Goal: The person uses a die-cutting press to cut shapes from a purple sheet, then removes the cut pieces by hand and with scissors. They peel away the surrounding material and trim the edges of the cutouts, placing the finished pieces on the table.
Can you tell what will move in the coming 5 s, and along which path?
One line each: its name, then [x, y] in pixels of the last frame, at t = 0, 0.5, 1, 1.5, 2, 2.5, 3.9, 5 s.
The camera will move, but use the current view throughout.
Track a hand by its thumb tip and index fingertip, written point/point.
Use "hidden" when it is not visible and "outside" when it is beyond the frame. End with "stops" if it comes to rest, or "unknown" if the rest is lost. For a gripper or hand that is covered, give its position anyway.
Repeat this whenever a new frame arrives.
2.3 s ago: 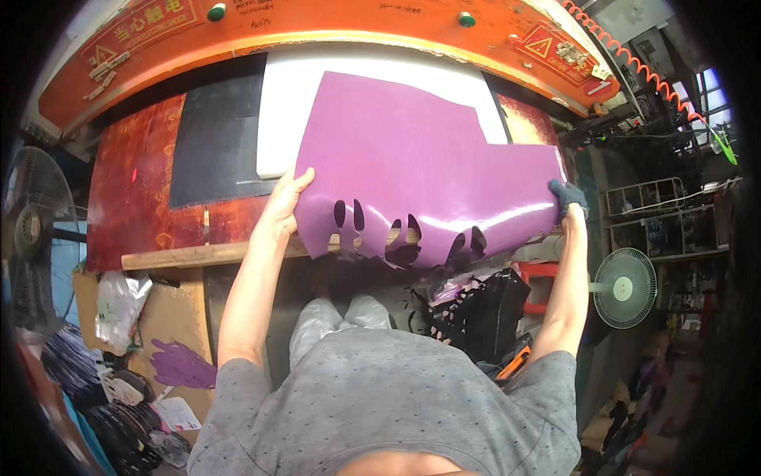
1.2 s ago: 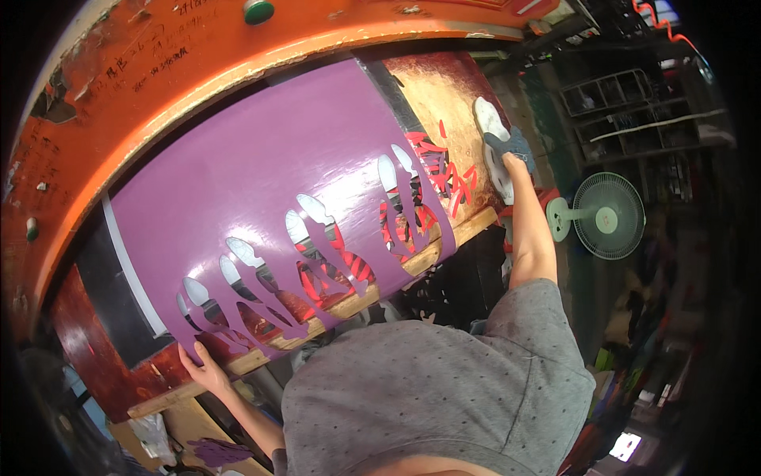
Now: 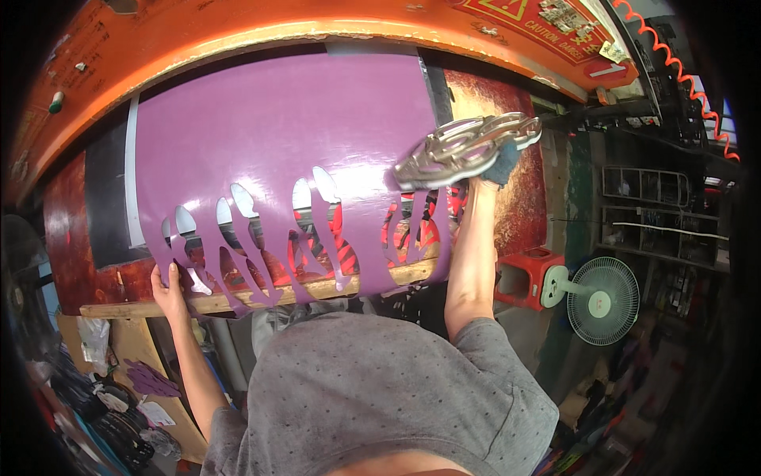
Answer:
purple sheet: [291, 167] [280, 170] [260, 180] [245, 183] [240, 192] [194, 194] [207, 211] [215, 219]
metal cutting die with white back: [466, 149] [448, 163] [313, 175] [214, 159] [189, 161] [137, 170] hidden hidden
red wooden sliding press table: [279, 208] [279, 208] [279, 208] [279, 208] [279, 208] [279, 208] [241, 190] [199, 183]
left hand: [170, 262]/[166, 259] [151, 247]/[156, 242] [198, 240]/[200, 237] [214, 244]/[217, 246] [206, 250]/[209, 252] [159, 227]/[160, 220] [163, 256]/[162, 258] [158, 254]/[155, 251]
right hand: [513, 131]/[514, 115] [493, 140]/[474, 124] [377, 110]/[357, 108] [216, 93]/[233, 93] [193, 108]/[231, 71] [129, 139]/[162, 92] [343, 92]/[329, 102] [275, 249]/[283, 223]

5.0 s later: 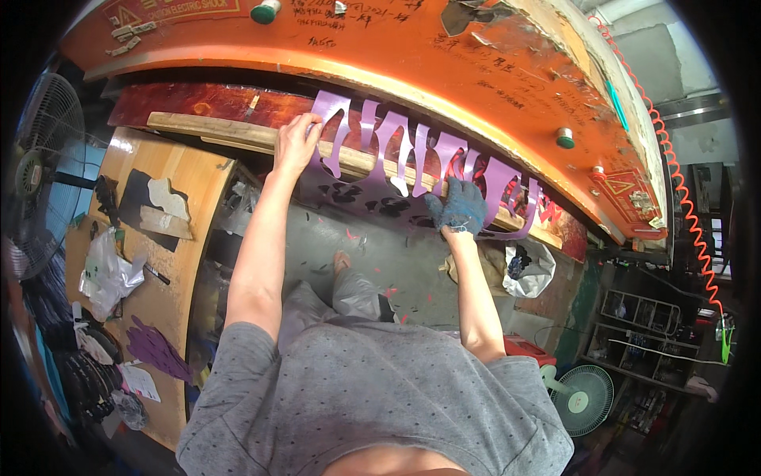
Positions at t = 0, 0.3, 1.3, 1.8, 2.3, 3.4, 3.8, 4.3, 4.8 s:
purple sheet: [422, 137] [416, 152] [391, 220] [417, 230] [409, 239] [395, 229] [391, 228] [391, 228] [390, 208]
metal cutting die with white back: hidden [357, 97] [348, 170] [375, 187] [406, 210] [425, 212] [393, 199] [378, 191] [398, 147]
red wooden sliding press table: [345, 125] [329, 147] [319, 220] stops
left hand: [319, 124]/[317, 120] [308, 169]/[306, 160] [287, 268]/[278, 241] [308, 189]/[325, 177] [395, 152]/[415, 142] [356, 288]/[371, 281] [243, 268]/[246, 260] [271, 302]/[264, 292] [282, 272]/[273, 271]
right hand: [430, 200]/[452, 184] [437, 237]/[449, 222] [334, 131]/[382, 107] [383, 140]/[412, 124] [451, 164]/[454, 137] [438, 156]/[464, 143] [389, 147]/[422, 132] [376, 244]/[419, 219] [409, 195]/[442, 172]

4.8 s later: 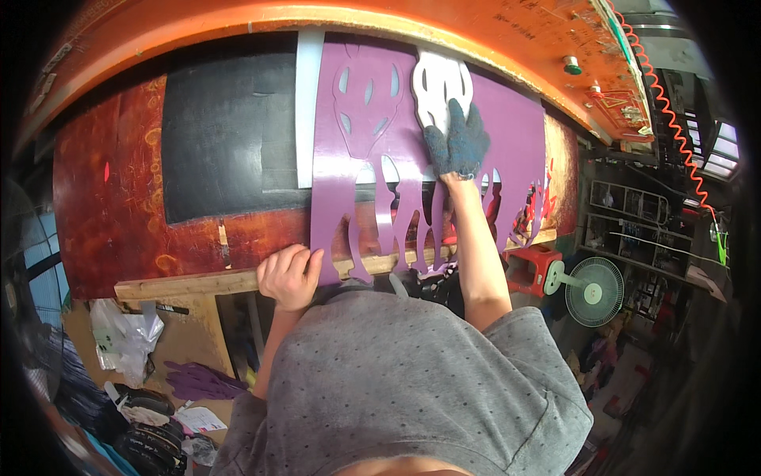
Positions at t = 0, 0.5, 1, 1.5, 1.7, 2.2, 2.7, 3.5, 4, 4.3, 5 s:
purple sheet: [414, 149] [426, 89] [430, 84] [420, 94] [426, 85] [429, 117] [434, 146] [425, 169] [401, 164] [403, 157] [410, 161]
metal cutting die with white back: [442, 89] hidden hidden hidden hidden [503, 104] [503, 104] [479, 142] [555, 196] [543, 186] [473, 133]
red wooden sliding press table: [327, 178] [342, 110] [348, 87] [350, 77] [346, 81] [345, 124] [341, 159] [365, 187] stops
left hand: [318, 250]/[308, 253] [313, 127]/[295, 129] [311, 81]/[295, 84] [309, 81]/[289, 78] [310, 92]/[291, 88] [309, 173]/[290, 178] [323, 249]/[308, 255] [397, 102]/[394, 71] [356, 83]/[352, 58] [448, 198]/[460, 175] [314, 238]/[310, 225]
right hand: [425, 131]/[454, 102] [576, 70]/[568, 71] [444, 129]/[460, 121] [447, 155]/[457, 144] [463, 162]/[462, 153] [486, 99]/[485, 93] [476, 122]/[472, 131] [417, 100]/[453, 72] [558, 182]/[560, 156] [544, 160]/[540, 136] [443, 99]/[465, 70]

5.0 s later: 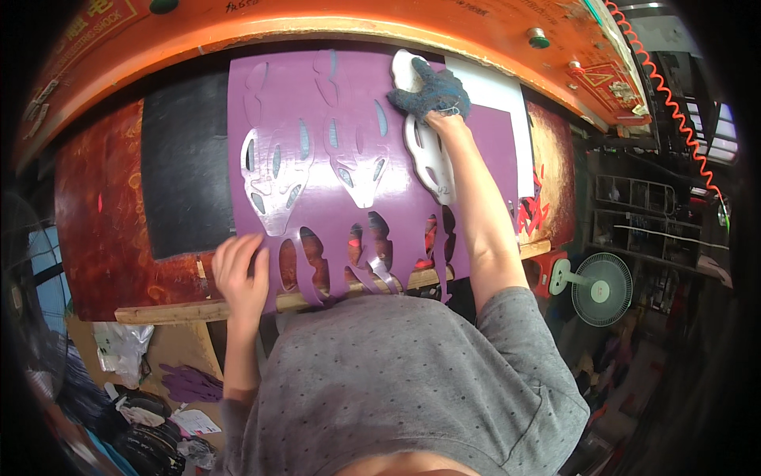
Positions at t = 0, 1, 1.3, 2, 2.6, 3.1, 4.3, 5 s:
purple sheet: [369, 167] [375, 123] [377, 100] [392, 99] [392, 89] [384, 123] [377, 177] [379, 183]
metal cutting die with white back: [426, 131] [436, 73] [436, 73] [436, 73] [436, 73] [436, 73] [477, 133] [482, 175]
red wooden sliding press table: [315, 196] [304, 156] [306, 120] [331, 96] [318, 98] [307, 149] [350, 199] [350, 199]
left hand: [265, 250]/[260, 238] [270, 209]/[255, 210] [265, 137]/[249, 139] [264, 101]/[249, 101] [266, 121]/[252, 117] [278, 210]/[262, 212] [361, 182]/[346, 135] [355, 176]/[343, 130]
right hand: [396, 99]/[420, 65] [458, 86]/[467, 74] [545, 53]/[531, 53] [394, 187]/[395, 193] [395, 199]/[392, 203] [445, 190]/[444, 191] [484, 93]/[497, 77] [476, 136]/[506, 124]

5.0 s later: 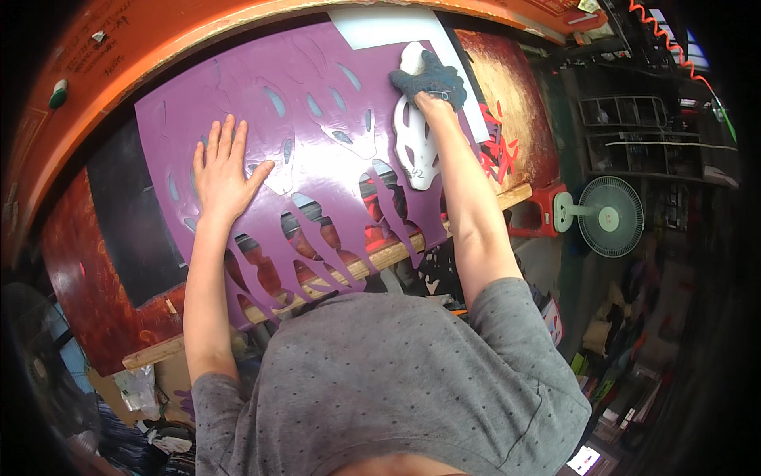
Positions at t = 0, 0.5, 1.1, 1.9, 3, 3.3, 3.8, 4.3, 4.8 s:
purple sheet: [303, 161] [294, 160] [331, 158] [285, 149] [323, 161] [345, 143] [346, 154] [353, 203] [353, 203]
metal cutting die with white back: [416, 119] [393, 94] [395, 88] [381, 100] [381, 99] [377, 95] [398, 73] [411, 86] [411, 86]
red wooden sliding press table: [291, 196] [291, 196] [291, 196] [291, 196] [291, 196] [291, 196] [291, 196] [284, 171] [281, 117]
left hand: [266, 161]/[240, 123] [238, 154]/[213, 116] [265, 251]/[260, 237] [331, 187]/[307, 150] [322, 179]/[299, 142] [311, 181]/[289, 142] [316, 183]/[291, 142] [288, 271]/[253, 266] [253, 199]/[217, 188]
right hand: [394, 79]/[429, 58] [380, 46]/[408, 31] [371, 163]/[402, 136] [349, 82]/[394, 50] [413, 173]/[428, 159] [383, 183]/[404, 167] [391, 127]/[411, 108] [449, 98]/[447, 89] [455, 171]/[445, 166]

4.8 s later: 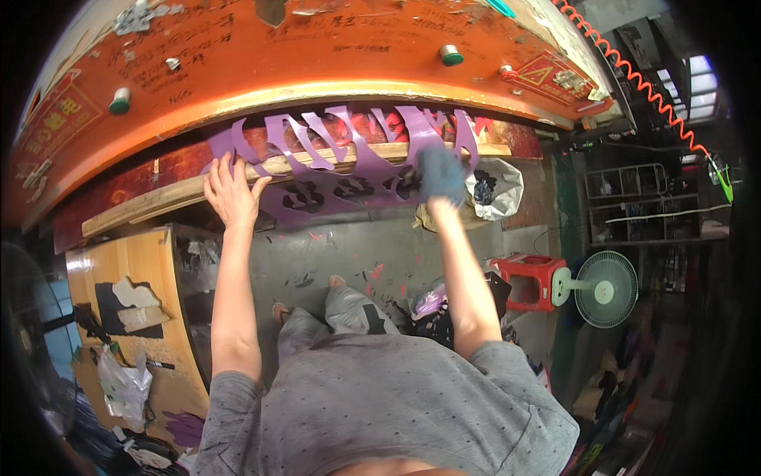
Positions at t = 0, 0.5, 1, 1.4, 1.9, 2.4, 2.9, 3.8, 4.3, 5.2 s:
purple sheet: [345, 137] [345, 137] [345, 137] [345, 137] [345, 137] [348, 209] [380, 218] [436, 204] [409, 207] [414, 204]
metal cutting die with white back: [398, 108] [398, 108] [398, 108] [398, 108] [414, 162] [481, 175] [525, 221] [513, 219] [513, 233] [533, 206]
red wooden sliding press table: [297, 149] [296, 139] [292, 156] [297, 205] [312, 258] stops
left hand: [266, 178]/[240, 162] [265, 172]/[239, 154] [270, 200]/[242, 182] [265, 275]/[243, 255] [354, 194]/[339, 165] [364, 200]/[348, 167] [360, 197]/[346, 171] [517, 214]/[496, 217] [423, 163]/[427, 168] [434, 179]/[442, 186]
right hand: [430, 152]/[424, 154] [363, 268]/[361, 259] [394, 245]/[391, 247] [430, 137]/[434, 138] [383, 128]/[412, 100] [500, 139]/[504, 119] [558, 193]/[556, 179] [534, 194]/[527, 173] [539, 207]/[530, 189] [450, 225]/[462, 195]

